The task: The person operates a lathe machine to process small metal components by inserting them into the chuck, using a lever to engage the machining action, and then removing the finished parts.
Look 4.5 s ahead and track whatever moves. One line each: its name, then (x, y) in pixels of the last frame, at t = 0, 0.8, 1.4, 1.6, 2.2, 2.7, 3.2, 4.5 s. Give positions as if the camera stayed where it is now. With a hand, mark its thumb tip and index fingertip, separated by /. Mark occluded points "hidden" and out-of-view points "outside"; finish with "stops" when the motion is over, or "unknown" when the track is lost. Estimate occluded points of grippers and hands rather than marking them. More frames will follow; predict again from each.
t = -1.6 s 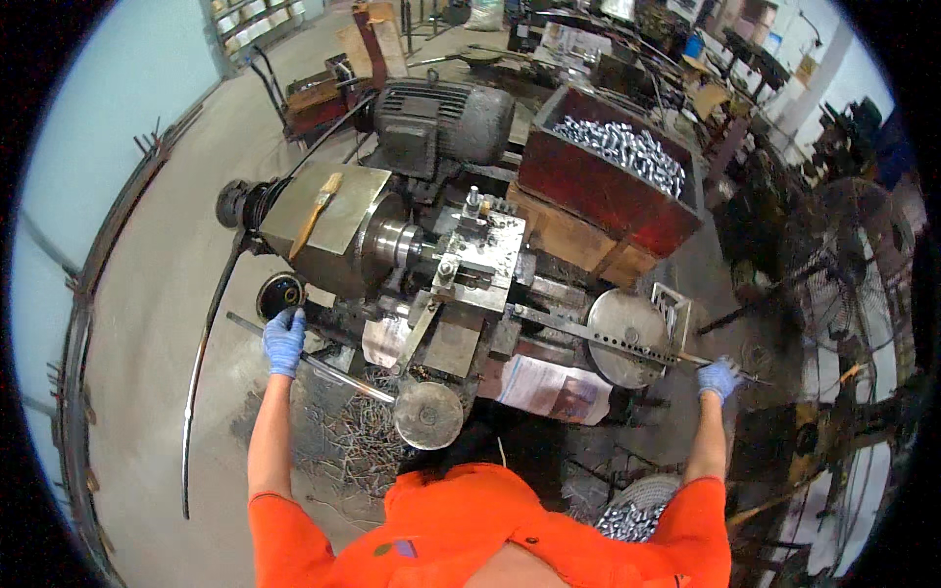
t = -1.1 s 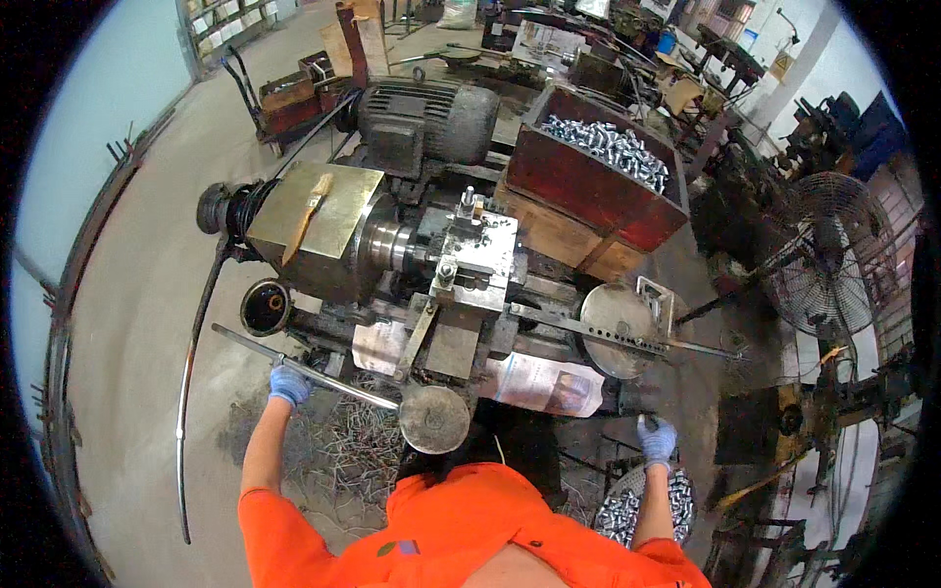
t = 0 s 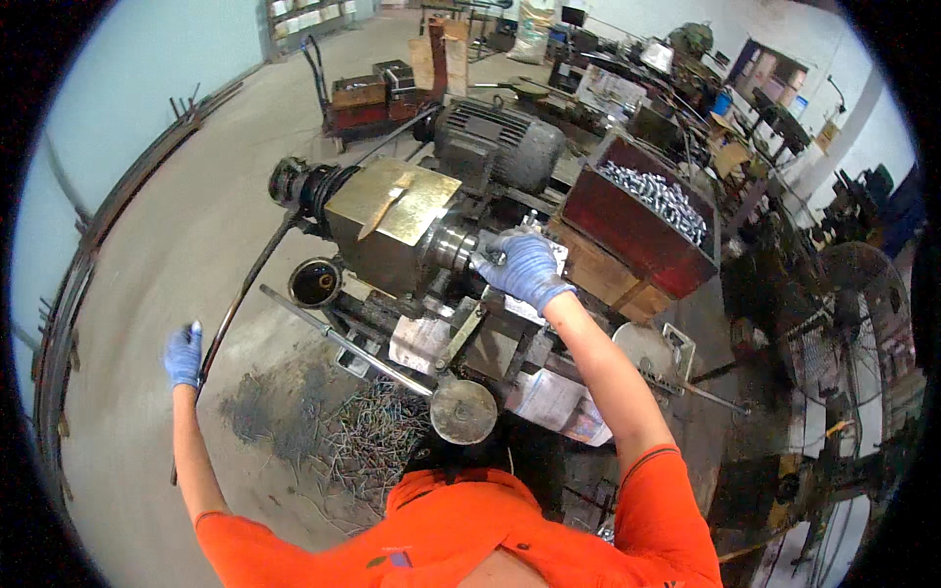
wooden-handled brush: (387, 204) (387, 204) (387, 204) (387, 204) (472, 273) (402, 213) hidden (401, 205)
long curved steel lever: (222, 331) (261, 335) (256, 350) stops
small shiny metal part: (493, 257) (460, 254) (634, 191) hidden hidden hidden hidden hidden
small shiny metal part: hidden hidden hidden hidden hidden hidden (676, 548) (598, 423)
left hand: (198, 324)/(198, 331) (255, 363)/(249, 385) (279, 331)/(257, 308) (350, 239)/(328, 206) (471, 282)/(468, 270) (400, 229)/(395, 215) (322, 259)/(322, 261) (508, 351)/(502, 357)
right hand: (474, 260)/(492, 249) (448, 274)/(471, 264) (617, 198)/(639, 193) (613, 274)/(627, 254) (606, 419)/(613, 417) (631, 430)/(637, 430) (675, 538)/(671, 547) (598, 447)/(607, 435)

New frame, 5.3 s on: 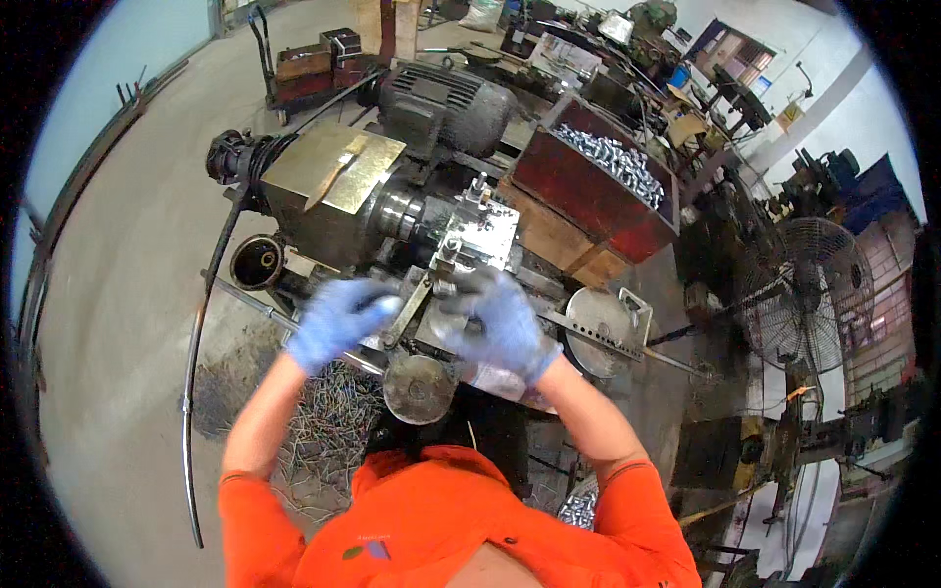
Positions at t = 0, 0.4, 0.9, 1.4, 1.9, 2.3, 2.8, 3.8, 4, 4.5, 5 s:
long curved steel lever: (193, 353) (193, 353) (187, 369) (147, 316) (166, 319) stops
steel lever with large disc hub: (673, 362) (673, 362) (673, 362) (673, 362) (673, 362) (669, 372) (667, 370) (636, 441) (635, 443) (635, 448) (633, 454)
small shiny metal part: (445, 307) (421, 229) stops
left hand: (403, 306)/(395, 300) (172, 335)/(175, 339) (192, 396)/(186, 397) (136, 346)/(133, 342) (273, 331)/(267, 328) (276, 332)/(271, 331) (258, 279)/(251, 279) (286, 271)/(275, 278) stops
right hand: (441, 327)/(447, 307) (407, 249)/(436, 233) (394, 246)/(420, 230) (397, 241)/(431, 236) (505, 274)/(515, 270) (641, 360)/(650, 359) (664, 380)/(680, 373) (646, 511)/(651, 515) stops

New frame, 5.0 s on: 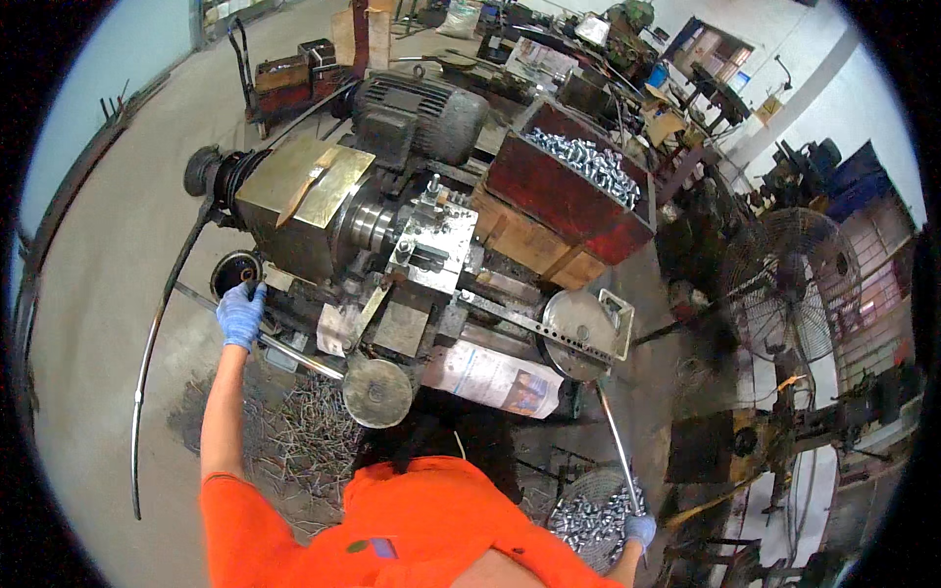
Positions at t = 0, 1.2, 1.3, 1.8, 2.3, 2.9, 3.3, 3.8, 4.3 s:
steel lever with large disc hub: (622, 456) (615, 464) (615, 465) (614, 468) (611, 460) (660, 365) stops
left hand: (263, 284)/(253, 290) (259, 283)/(252, 285) (259, 283)/(251, 285) (258, 283)/(251, 282) (258, 285)/(250, 286) (222, 301)/(228, 302) (279, 346)/(266, 342) (277, 359)/(268, 356) (149, 339)/(141, 345)
right hand: (631, 514)/(641, 519) (623, 521)/(631, 524) (623, 522)/(630, 526) (622, 523)/(629, 530) (608, 481)/(627, 479) (626, 368)/(653, 357) (594, 426)/(605, 428) (585, 351)/(595, 350) (367, 255)/(393, 241)

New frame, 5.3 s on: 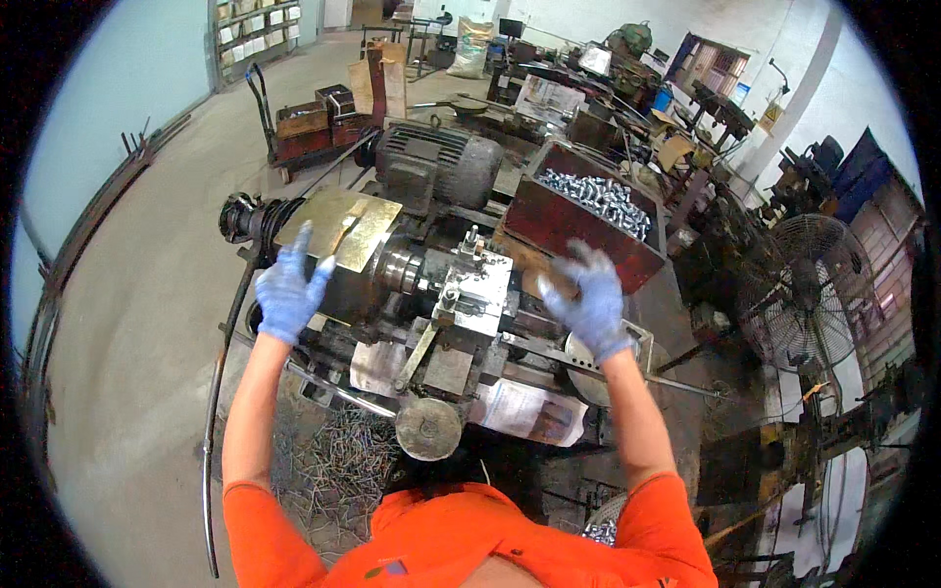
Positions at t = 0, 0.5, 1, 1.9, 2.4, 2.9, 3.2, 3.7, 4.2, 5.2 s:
wooden-handled brush: (344, 234) (353, 262) (421, 290) (328, 224) (331, 228) stops
long curved steel lever: (218, 379) (218, 379) (218, 379) (218, 379) (218, 379) (218, 379) (218, 379) (213, 400) (214, 404) (175, 348)
small shiny metal part: hidden hidden hidden hidden (609, 535) (632, 444) (454, 314) (422, 277) (426, 277) (431, 273)
left hand: (327, 265)/(305, 230) (351, 270)/(344, 253) (422, 302)/(418, 292) (307, 242)/(299, 222) (257, 255)/(250, 240) (230, 296)/(225, 284) (199, 339)/(190, 327) (214, 406)/(206, 401) (216, 425)/(204, 421) (160, 382)/(158, 375)
right hand: (544, 285)/(558, 266) (585, 393)/(592, 387) (575, 394)/(580, 390) (658, 484)/(661, 494) (606, 534)/(618, 539) (622, 454)/(628, 447) (464, 332)/(473, 308) (404, 296)/(428, 288) (407, 298)/(426, 286) (411, 261)/(428, 268)

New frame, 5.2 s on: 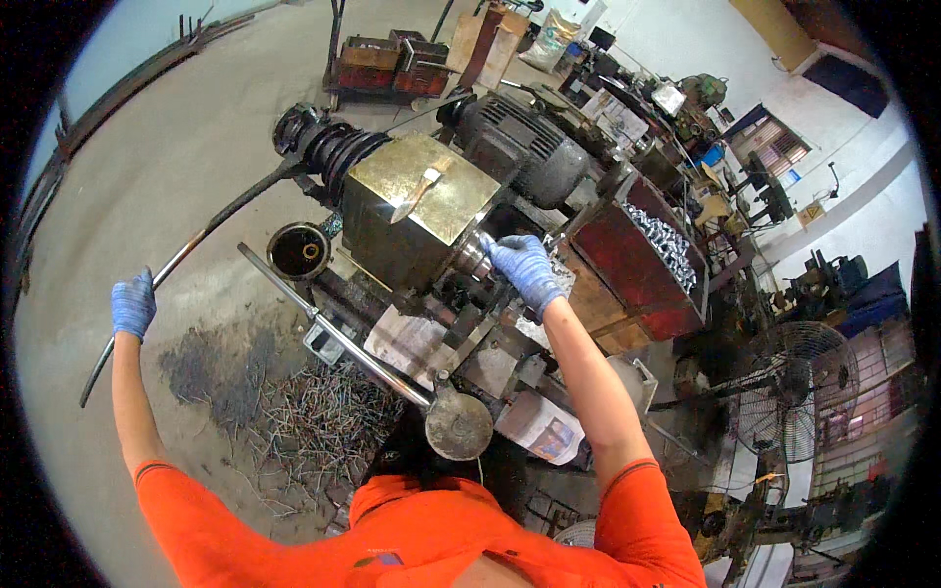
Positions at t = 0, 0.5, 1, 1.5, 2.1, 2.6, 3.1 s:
long curved steel lever: (176, 260) (199, 296) stops
steel lever with large disc hub: (673, 440) (673, 440) (668, 437) (645, 472) (617, 503) stops
steel tool-holder slide block: (551, 287) (551, 287) (551, 287) (528, 290) stops
left hand: (145, 290)/(145, 281) (309, 337)/(298, 335) (274, 315)/(268, 311) (328, 277)/(313, 279) (327, 269)/(315, 269) stops
right hand: (480, 242)/(491, 253) (614, 346)/(616, 344) (656, 430)/(670, 423) (636, 463)/(646, 471) (614, 564)/(620, 570) stops

